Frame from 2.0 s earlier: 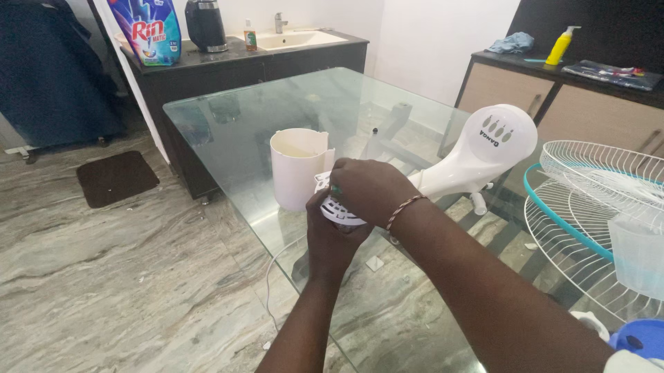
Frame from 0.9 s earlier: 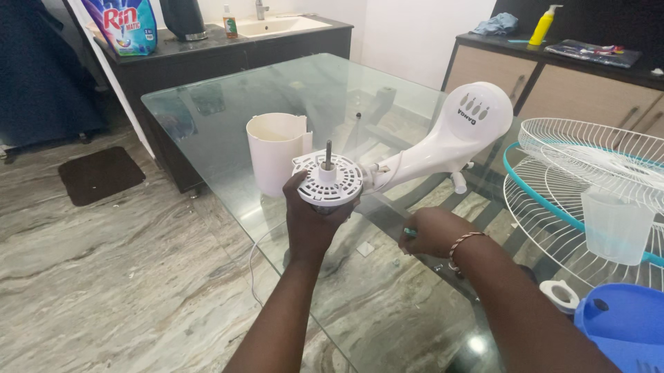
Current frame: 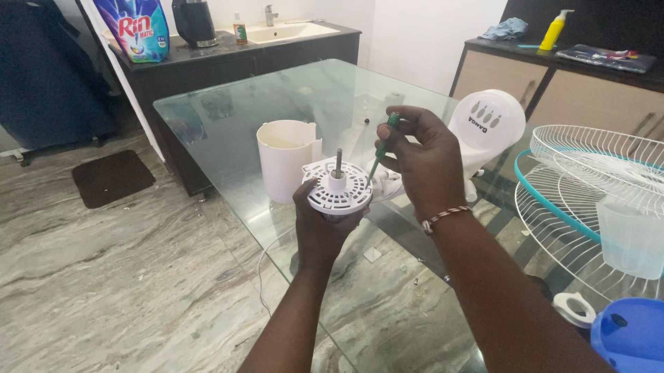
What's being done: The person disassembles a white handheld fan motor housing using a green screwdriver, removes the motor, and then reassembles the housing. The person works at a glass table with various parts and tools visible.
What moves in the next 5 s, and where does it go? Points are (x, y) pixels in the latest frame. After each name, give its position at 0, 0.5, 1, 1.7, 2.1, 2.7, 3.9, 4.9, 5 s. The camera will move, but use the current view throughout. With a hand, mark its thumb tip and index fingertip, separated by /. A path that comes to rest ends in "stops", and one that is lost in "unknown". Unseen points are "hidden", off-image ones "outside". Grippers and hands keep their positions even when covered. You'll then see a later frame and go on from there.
green screwdriver: (382, 147) (351, 151) (349, 152) (343, 150) (347, 149) (344, 150) (348, 153) stops
fan motor with white stand: (466, 151) (447, 156) stops
right hand: (380, 131)/(387, 115) (348, 135)/(350, 116) (348, 136)/(346, 112) (332, 145)/(338, 120) (342, 144)/(346, 115) (327, 151)/(338, 123) (341, 142)/(339, 123) (335, 139)/(343, 117) (343, 138)/(347, 117)

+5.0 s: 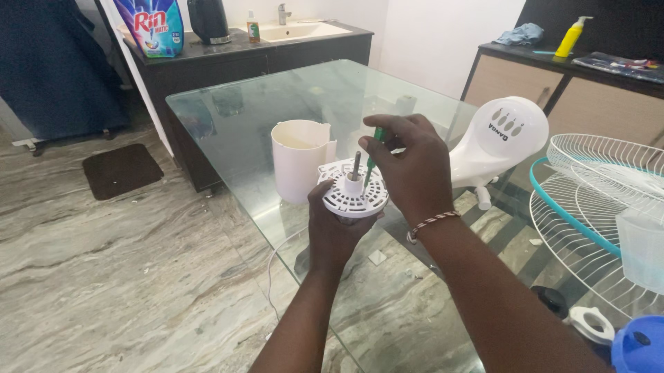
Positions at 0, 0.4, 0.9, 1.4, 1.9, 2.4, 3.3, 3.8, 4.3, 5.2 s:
green screwdriver: (372, 157) (369, 157) (370, 156) (372, 157) (372, 157) (373, 155) (368, 184) hidden hidden hidden
right hand: (364, 142)/(369, 120) (361, 145)/(367, 123) (369, 142)/(379, 108) (368, 143)/(374, 120) (373, 142)/(379, 114) (371, 140)/(371, 111) (359, 193)/(370, 190) (356, 199)/(379, 179) (359, 200)/(368, 200) (356, 192)/(385, 197)

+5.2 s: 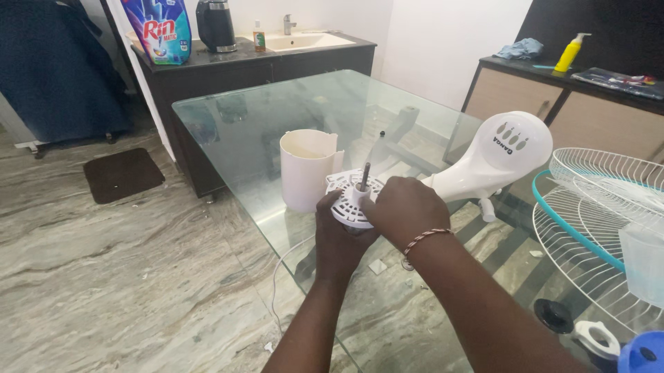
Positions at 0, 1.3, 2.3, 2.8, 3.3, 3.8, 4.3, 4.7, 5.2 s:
green screwdriver: hidden (370, 198) (381, 187) (430, 252) (428, 235) (382, 135) (362, 142) stops
white slotted round motor cover: (352, 203) (349, 204) (351, 202) (360, 199) (359, 200) (363, 206) stops
right hand: (363, 201)/(392, 207) (366, 208)/(366, 199) (365, 195)/(372, 190) (423, 267)/(435, 266) (420, 246)/(433, 252) (381, 117)/(378, 108) (362, 126)/(354, 120) (365, 128)/(359, 121) (366, 132)/(360, 123)

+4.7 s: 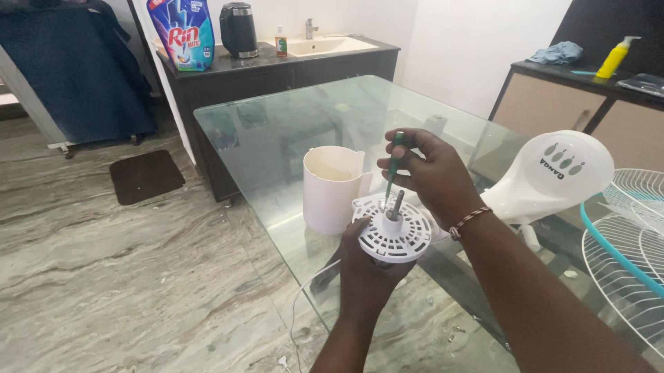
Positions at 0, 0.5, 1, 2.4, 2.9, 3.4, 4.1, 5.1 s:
green screwdriver: (393, 166) (393, 169) (397, 167) (397, 168) (400, 170) (396, 166) (395, 156) (382, 190)
right hand: (396, 149)/(388, 140) (397, 153)/(390, 142) (387, 163)/(391, 141) (392, 172)/(400, 156) (402, 160)/(411, 138) (390, 158)/(402, 129) (379, 167)/(397, 169) (386, 213)/(400, 206)

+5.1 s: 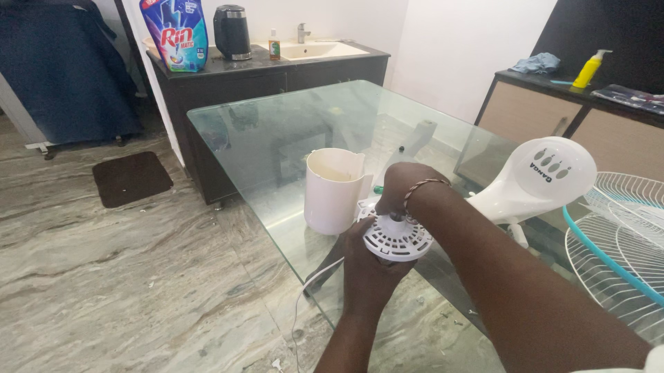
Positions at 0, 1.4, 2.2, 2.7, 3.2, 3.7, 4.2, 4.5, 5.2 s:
green screwdriver: (379, 191) (380, 193) (380, 189) (378, 189) (376, 191) (378, 192) (423, 172) (423, 187) (409, 197)
white slotted round motor cover: (396, 234) (396, 236) (395, 237) (395, 235) (395, 236) (395, 236) (395, 228) (396, 229) (389, 223)
left hand: (420, 257)/(370, 221) (418, 256)/(370, 220) (419, 256)/(371, 220) (415, 256)/(367, 221) (417, 254)/(366, 220) (417, 256)/(368, 219) (416, 253)/(366, 220) (415, 252)/(367, 218) (416, 247)/(343, 204)
right hand: (383, 213)/(396, 206) (387, 209)/(399, 204) (382, 212)/(399, 211) (379, 209)/(394, 205) (379, 213)/(392, 208) (382, 212)/(394, 206) (407, 185)/(399, 182) (404, 198)/(400, 209) (391, 208)/(397, 201)

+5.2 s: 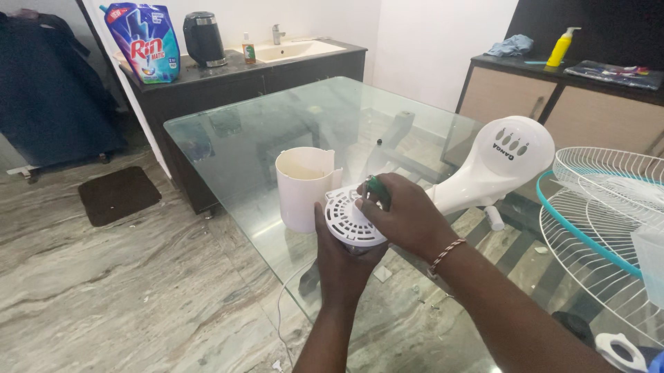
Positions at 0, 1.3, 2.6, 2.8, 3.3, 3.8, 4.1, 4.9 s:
green screwdriver: (378, 190) (384, 197) (476, 255) (477, 255) (429, 279) (450, 254) (401, 217) (407, 138)
white slotted round motor cover: (352, 218) (361, 208) (469, 261) stops
fan motor with white stand: (467, 182) (468, 180) (462, 185) (461, 183) (461, 186) (463, 182) (466, 188) (473, 171)
left hand: (389, 239)/(315, 202) (384, 240)/(311, 197) (385, 236)/(333, 202) (384, 235)/(332, 201) (384, 234)/(335, 199) (386, 234)/(337, 200) (386, 240)/(338, 204) (330, 203)/(302, 169)
right hand: (360, 202)/(367, 194) (342, 250)/(390, 206) (426, 282)/(487, 269) (435, 270)/(482, 271) (422, 284)/(428, 276) (436, 257)/(439, 246) (377, 222)/(381, 193) (389, 139)/(391, 142)

